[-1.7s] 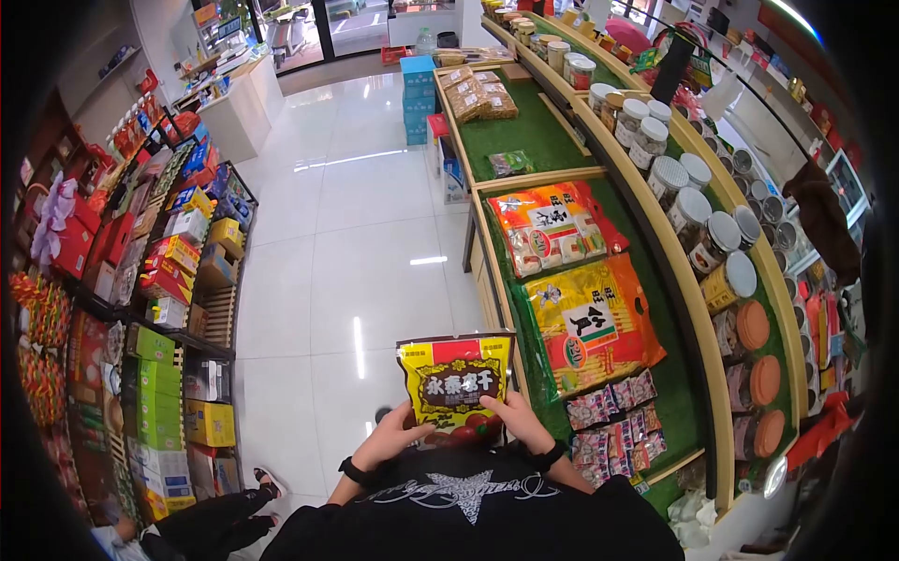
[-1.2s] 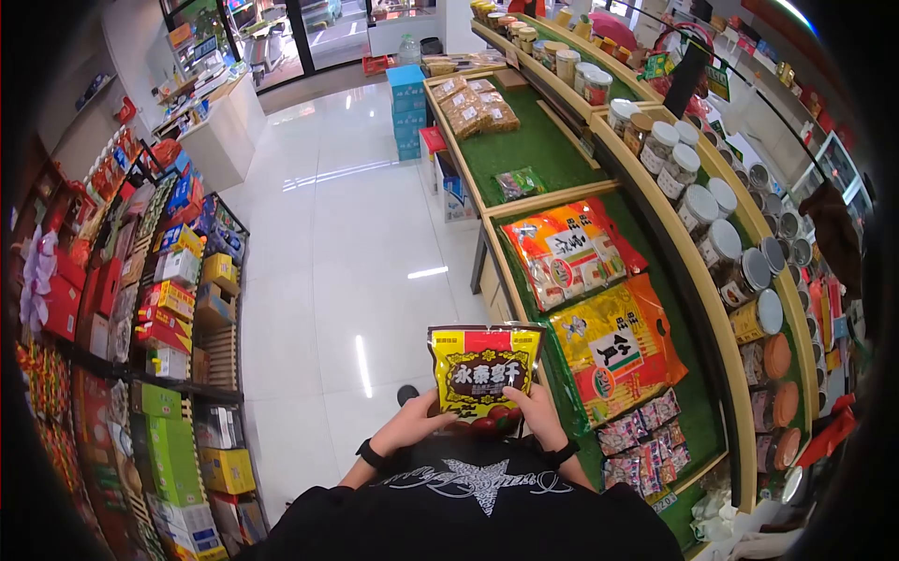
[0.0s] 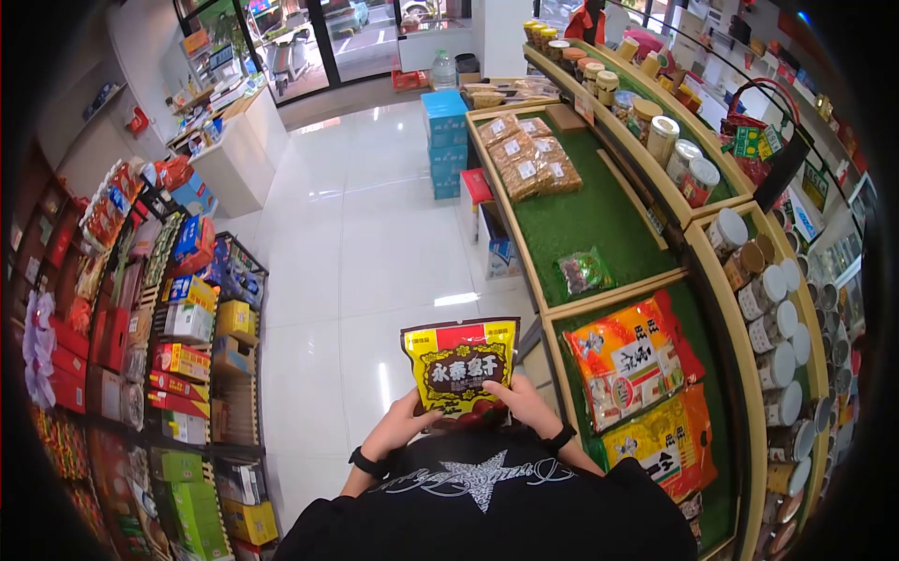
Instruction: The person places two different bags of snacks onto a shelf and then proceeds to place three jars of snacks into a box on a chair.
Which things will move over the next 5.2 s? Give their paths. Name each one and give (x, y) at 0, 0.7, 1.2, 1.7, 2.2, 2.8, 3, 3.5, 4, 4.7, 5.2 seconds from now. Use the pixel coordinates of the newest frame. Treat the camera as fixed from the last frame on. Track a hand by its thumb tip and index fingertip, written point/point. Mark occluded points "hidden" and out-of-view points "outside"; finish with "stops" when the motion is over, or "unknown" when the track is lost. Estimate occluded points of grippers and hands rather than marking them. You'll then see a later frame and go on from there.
yellow bag of dried plums: (462, 372) (511, 275) (457, 187) (441, 170) (519, 147) (591, 180) (587, 192) (594, 207) (592, 215) (588, 217) (590, 231)
left hand: (440, 414)/(439, 391) (475, 333)/(474, 319) (431, 238)/(437, 230) (418, 226)/(426, 216) (486, 187)/(492, 184) (551, 200)/(558, 205) (548, 211)/(555, 217) (570, 218)/(576, 222) (545, 236)/(553, 233) (544, 225)/(549, 232) (563, 261)/(586, 253)
right hand: (486, 386)/(480, 382) (521, 332)/(516, 317) (473, 240)/(478, 233) (460, 220)/(459, 219) (523, 203)/(524, 199) (561, 238)/(572, 239) (557, 241)/(565, 244) (575, 241)/(584, 244) (556, 244)/(572, 253) (538, 275)/(540, 280) (479, 329)/(481, 337)

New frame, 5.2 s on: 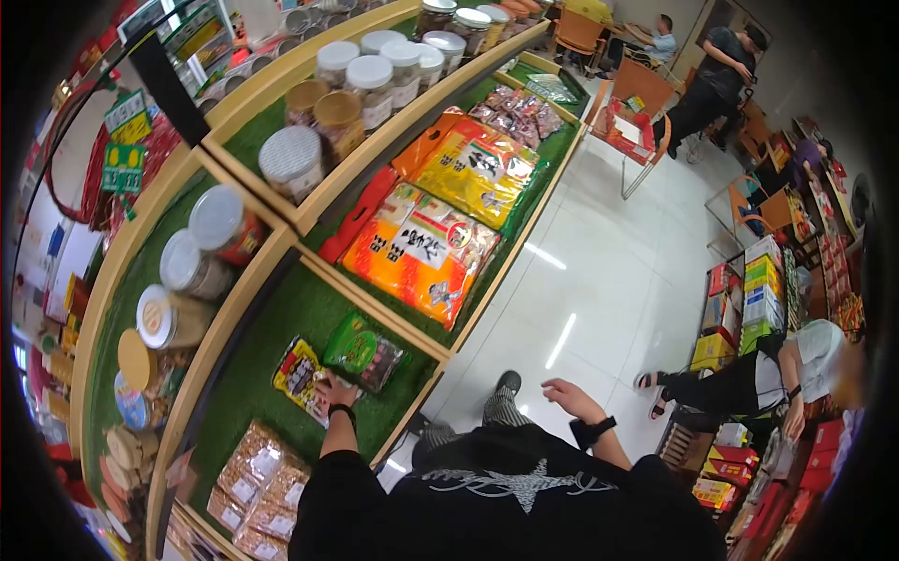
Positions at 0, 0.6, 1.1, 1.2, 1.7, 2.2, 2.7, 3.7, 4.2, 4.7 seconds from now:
yellow bag of dried plums: (309, 379) (341, 401) stops
left hand: (359, 388)/(327, 369) (379, 401)/(346, 389) (549, 255)/(546, 242) (566, 214)/(566, 203) (596, 154)/(598, 150) (630, 123)/(630, 121) (646, 126)/(645, 124) (591, 70)/(588, 69) (571, 69)/(564, 69) (562, 102)/(548, 106)
right hand: (546, 391)/(542, 386) (613, 325)/(610, 321) (632, 269)/(628, 268) (645, 248)/(641, 247) (656, 212)/(652, 210) (685, 164)/(681, 163) (690, 161)/(686, 161) (622, 84)/(619, 85) (574, 86)/(572, 90) (558, 95)/(564, 98)

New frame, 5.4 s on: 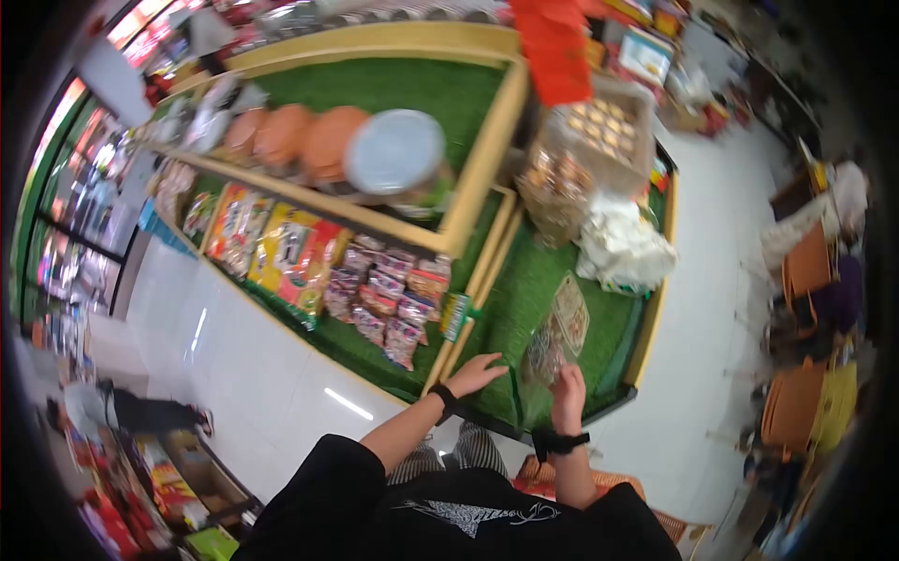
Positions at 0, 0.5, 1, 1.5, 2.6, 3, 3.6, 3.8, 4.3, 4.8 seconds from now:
clear snack bag with green label: (553, 344) (312, 450) (253, 514) (245, 507) (175, 387) (153, 384) (144, 363) (138, 338) (136, 298) (118, 265)
left hand: (504, 371)/(497, 352) (297, 476)/(295, 462) (269, 539)/(266, 529) (260, 534)/(257, 524) (181, 419)/(182, 411) (158, 413)/(160, 406) (147, 389)/(149, 383) (139, 363)/(140, 357) (133, 322)/(135, 316) (114, 289)/(115, 283)
right hand: (566, 369)/(562, 374) (364, 454)/(353, 446) (277, 512)/(270, 493) (267, 504)/(261, 490) (188, 379)/(189, 371) (163, 376)/(165, 370) (152, 353)/(156, 350) (150, 328)/(155, 326) (147, 288)/(151, 288) (129, 266)/(131, 257)

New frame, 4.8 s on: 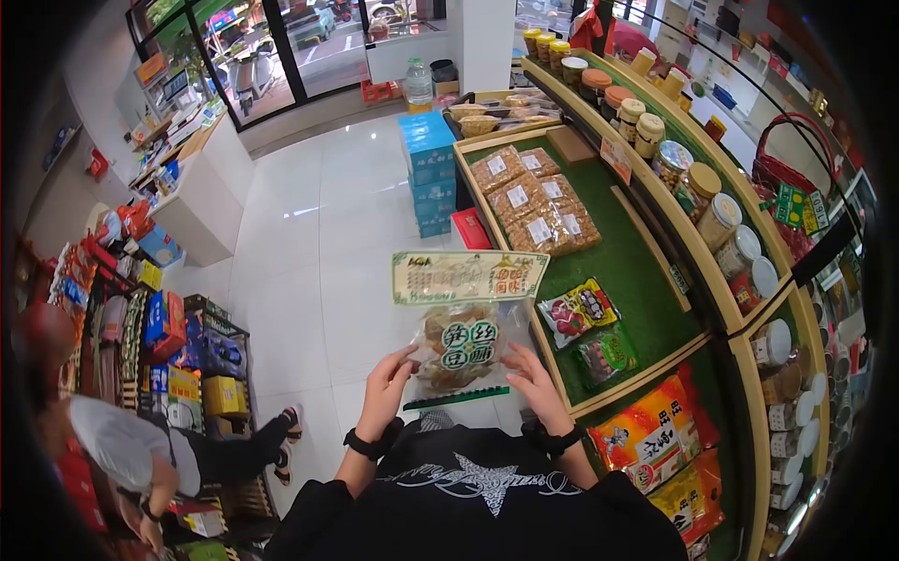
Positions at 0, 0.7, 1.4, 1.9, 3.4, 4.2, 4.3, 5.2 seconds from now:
clear snack bag with green label: (462, 330) (458, 248) (586, 247) (582, 270) (572, 251) (576, 253) (576, 253) (599, 281)
left hand: (407, 367)/(414, 349) (412, 291)/(418, 268) (547, 250)/(546, 243) (556, 274)/(554, 274) (545, 271)/(548, 246) (537, 284)/(552, 262) (532, 289)/(550, 268) (579, 441)/(593, 442)
right hand: (506, 379)/(510, 347) (482, 318)/(498, 296) (570, 296)/(578, 296) (564, 302)/(572, 309) (564, 305)/(580, 295) (571, 342)/(596, 335) (577, 354)/(602, 349) (483, 514)/(488, 518)

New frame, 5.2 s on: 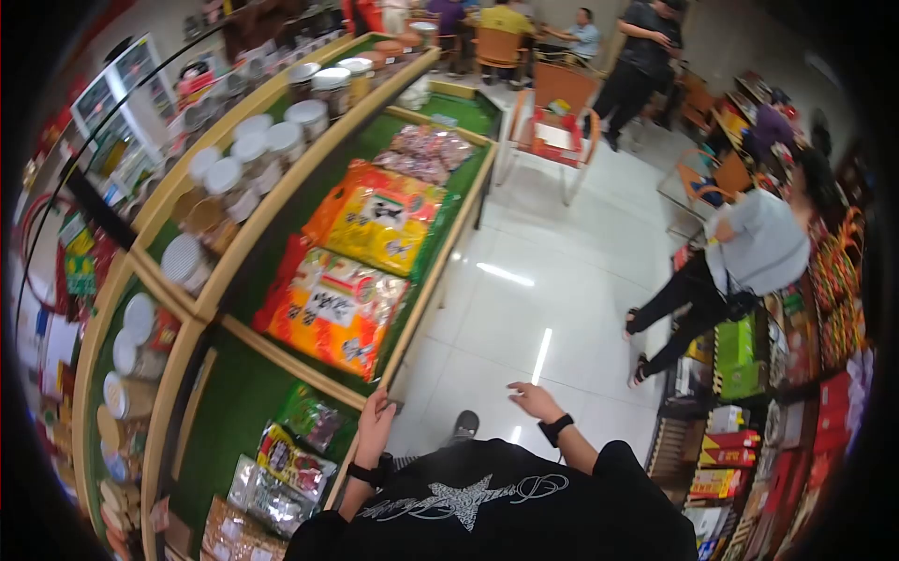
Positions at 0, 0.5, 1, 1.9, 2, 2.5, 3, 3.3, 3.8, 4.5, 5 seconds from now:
clear snack jar with silver lid: (421, 35) (421, 35) (421, 35) (421, 35) (421, 35) (421, 35) (421, 35) (421, 35) (421, 35) (428, 36) (478, 43)
left hand: (390, 409)/(379, 391) (510, 345)/(512, 330) (522, 228)/(525, 219) (556, 150)/(554, 144) (562, 148)/(559, 142) (546, 133)/(541, 128) (488, 93)/(482, 91) (464, 98)/(456, 95) (452, 56)/(439, 54) (441, 43)/(417, 42) (492, 54)/(468, 48)
right hand: (508, 399)/(506, 389) (584, 389)/(583, 382) (603, 285)/(600, 282) (627, 174)/(620, 174) (626, 170)/(620, 170) (597, 150)/(591, 152) (543, 93)/(537, 94) (513, 91)/(507, 88) (457, 46)/(446, 39) (438, 35)/(425, 30) (497, 43)/(481, 35)

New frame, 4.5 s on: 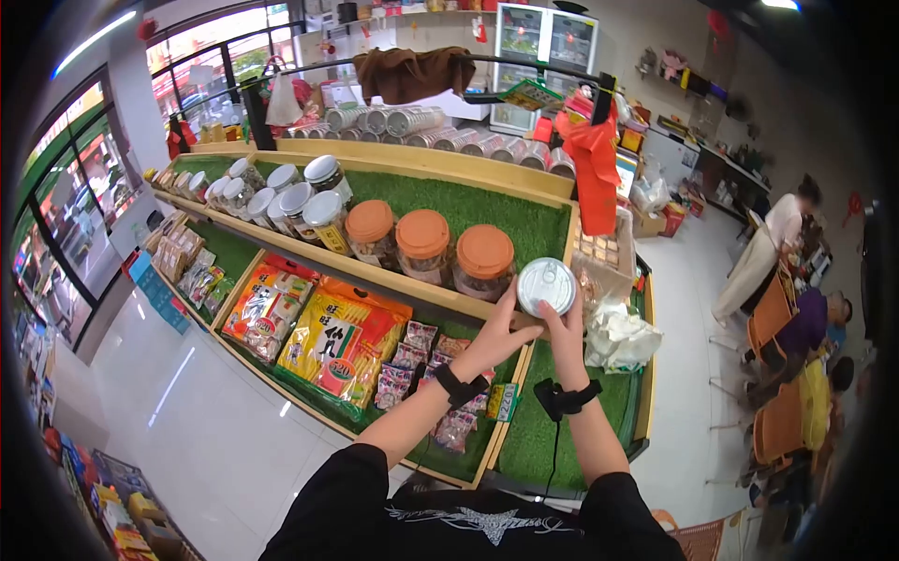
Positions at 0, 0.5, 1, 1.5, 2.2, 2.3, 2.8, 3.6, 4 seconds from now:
clear snack jar with silver lid: (545, 292) (497, 402) (520, 516) outside hidden hidden hidden outside outside
left hand: (534, 326)/(514, 278) (466, 443)/(462, 377) (473, 530)/(520, 477) outside unknown
right hand: (543, 306)/(567, 277) (483, 449)/(533, 404) (482, 542)/(554, 534) outside unknown

